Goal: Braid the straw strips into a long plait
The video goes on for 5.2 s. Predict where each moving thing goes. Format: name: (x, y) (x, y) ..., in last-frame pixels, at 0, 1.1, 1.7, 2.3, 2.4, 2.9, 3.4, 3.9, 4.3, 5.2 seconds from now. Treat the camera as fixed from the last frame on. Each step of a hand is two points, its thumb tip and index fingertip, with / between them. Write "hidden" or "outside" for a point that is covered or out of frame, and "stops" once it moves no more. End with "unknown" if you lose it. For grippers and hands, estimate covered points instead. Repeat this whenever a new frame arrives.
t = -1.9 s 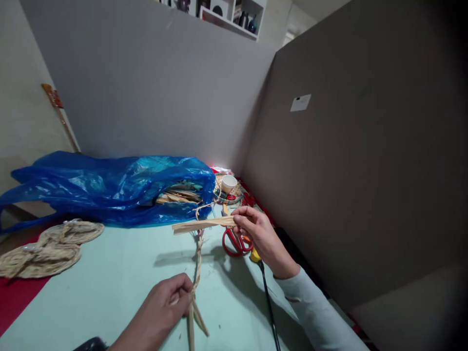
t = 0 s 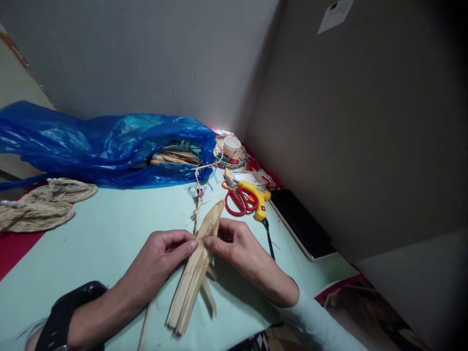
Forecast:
braided straw plait: (197, 216) (195, 219) (196, 218) (196, 210) (195, 221) (196, 226) (197, 226) (194, 231) stops
wide straw strip: (195, 268) (193, 276) (343, 257) (272, 213) stops
narrow straw strip: hidden hidden (188, 272) (186, 274) (201, 258) (206, 254) (199, 253) (199, 254) hidden hidden
left hand: (204, 243)/(203, 254) (203, 246)/(199, 256) (202, 248)/(193, 257) (202, 245)/(199, 253) (200, 243)/(200, 250) (198, 244)/(194, 244) (200, 243)/(195, 246) (203, 246)/(193, 251) (201, 249)/(194, 255) (198, 253)/(192, 257)
right hand: (201, 243)/(207, 244) (193, 253)/(199, 255) (331, 225)/(340, 257) (196, 227)/(194, 240) (210, 214)/(207, 229) (212, 249)/(214, 268) (202, 258)/(201, 260) (208, 264)/(201, 270) (199, 265)/(191, 277) (184, 295)/(180, 266)

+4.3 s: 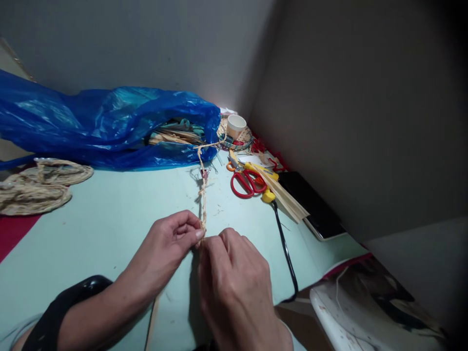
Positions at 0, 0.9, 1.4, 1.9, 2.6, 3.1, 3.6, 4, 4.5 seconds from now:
left hand: (210, 230)/(203, 236) (209, 234)/(201, 238) (207, 232)/(199, 222) (200, 233)/(200, 218) (199, 269)/(214, 257) (224, 236)/(215, 243) (214, 233)/(207, 245) (217, 236)/(206, 246) (214, 239)/(205, 246)
right hand: (210, 246)/(202, 258) (197, 275)/(190, 247) (206, 240)/(196, 237) (202, 235)/(213, 257) (201, 235)/(189, 247) (208, 238)/(193, 259) (207, 244)/(203, 253) (222, 244)/(217, 256) (209, 269)/(198, 262)

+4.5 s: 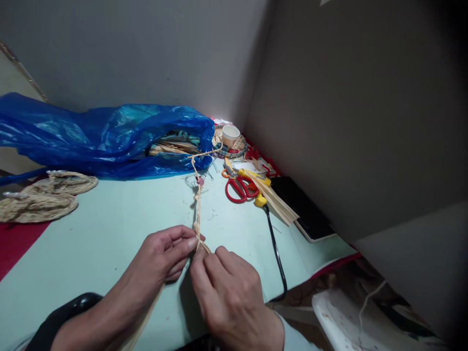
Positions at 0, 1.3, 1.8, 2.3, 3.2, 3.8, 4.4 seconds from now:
left hand: (206, 240)/(198, 248) (195, 265)/(205, 262) (196, 247)/(195, 247) (209, 242)/(201, 260) (204, 244)/(203, 256) (202, 248)/(192, 238) (199, 274)/(207, 286)
right hand: (201, 267)/(192, 262) (195, 241)/(188, 259) (201, 239)/(197, 265) (209, 247)/(205, 248) (205, 275)/(196, 261) (196, 249)/(199, 260) (197, 251)/(197, 259)

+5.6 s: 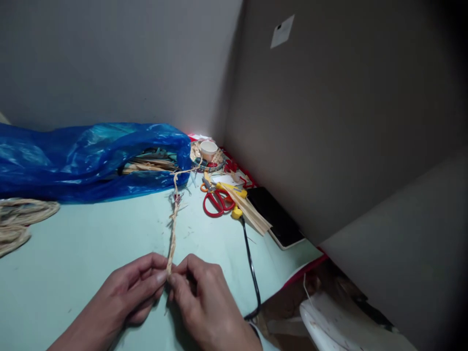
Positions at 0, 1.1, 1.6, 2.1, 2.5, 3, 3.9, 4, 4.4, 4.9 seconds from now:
braided straw plait: (173, 242) (172, 244) (172, 236) (170, 232) (170, 232) (169, 232) (167, 230) (168, 235) (171, 239) (176, 238)
wide straw strip: (249, 211) (245, 198) (192, 288) (180, 284) (179, 285) (177, 297) (174, 289) (175, 284) (197, 302) (185, 288)
narrow straw strip: hidden hidden hidden hidden hidden (199, 287) (263, 200) stops
left hand: (175, 270)/(170, 279) (177, 263)/(175, 260) (176, 272)/(178, 272) (178, 268)/(178, 276) (175, 270)/(180, 272) (178, 268)/(181, 268) (175, 270)/(179, 274) (177, 269)/(177, 278) (176, 262)/(181, 257) (171, 260)/(175, 239)
right hand: (172, 279)/(170, 287) (253, 200)/(249, 204) (181, 265)/(183, 272) (177, 270)/(181, 276) (163, 275)/(180, 279) (177, 267)/(191, 264) (162, 256)/(158, 262) (173, 247)/(173, 256) (191, 264)/(194, 278) (186, 283)/(183, 296)

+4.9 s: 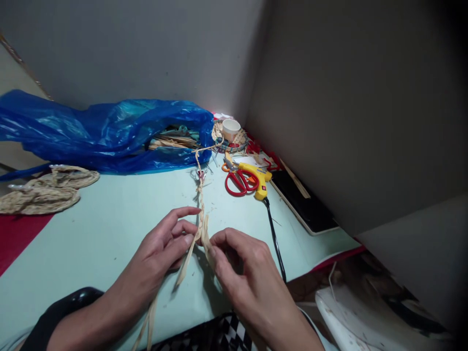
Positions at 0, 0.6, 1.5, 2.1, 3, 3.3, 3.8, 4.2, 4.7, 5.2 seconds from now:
braided straw plait: (201, 210) (201, 214) (199, 216) (197, 217) (197, 216) (196, 218) (195, 216) (195, 216) (193, 218) (201, 219)
wide straw strip: (211, 255) (204, 254) (209, 267) (223, 266) (247, 263) (251, 260) (258, 254) (261, 261) (263, 262) (269, 260)
left hand: (198, 229)/(200, 211) (201, 231)/(202, 213) (206, 238)/(201, 235) (204, 240)/(196, 250) (202, 241)/(196, 252) (202, 241)/(200, 247) (194, 242)/(193, 233) (188, 249)/(187, 246) (184, 282)/(200, 272) (185, 266)/(190, 257)
right hand: (213, 251)/(209, 262) (210, 257)/(203, 270) (205, 244)/(204, 261) (207, 256)/(194, 265) (183, 277)/(175, 260) (198, 282)/(197, 247) (191, 245)/(193, 268) (194, 243)/(188, 265) (193, 242)/(184, 266) (198, 240)/(190, 269)

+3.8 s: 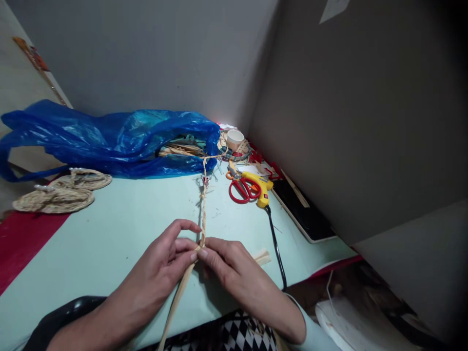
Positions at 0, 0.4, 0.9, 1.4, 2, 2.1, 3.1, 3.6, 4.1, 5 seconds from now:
braided straw plait: (203, 220) (203, 220) (203, 222) (210, 223) (208, 225) (207, 224) (204, 230) (201, 229) (201, 227) (205, 229)
wide straw strip: (261, 257) (264, 265) (266, 265) (271, 263) (279, 273) (279, 274) hidden hidden hidden hidden
left hand: (203, 244)/(201, 236) (197, 251)/(195, 248) (195, 279)/(208, 272) (196, 265)/(200, 258) (213, 248)/(209, 262) (212, 248)/(206, 263) (212, 254)/(206, 267) (204, 257)/(200, 277) (195, 279)/(203, 289) (203, 248)/(202, 259)
right hand: (200, 246)/(201, 268) (203, 245)/(196, 266) (203, 244)/(194, 266) (208, 241)/(200, 268) (215, 253)/(211, 277) (216, 255)/(215, 276) (219, 294)/(208, 275) (202, 250)/(199, 265) (202, 254)/(191, 267) (204, 254)/(201, 275)

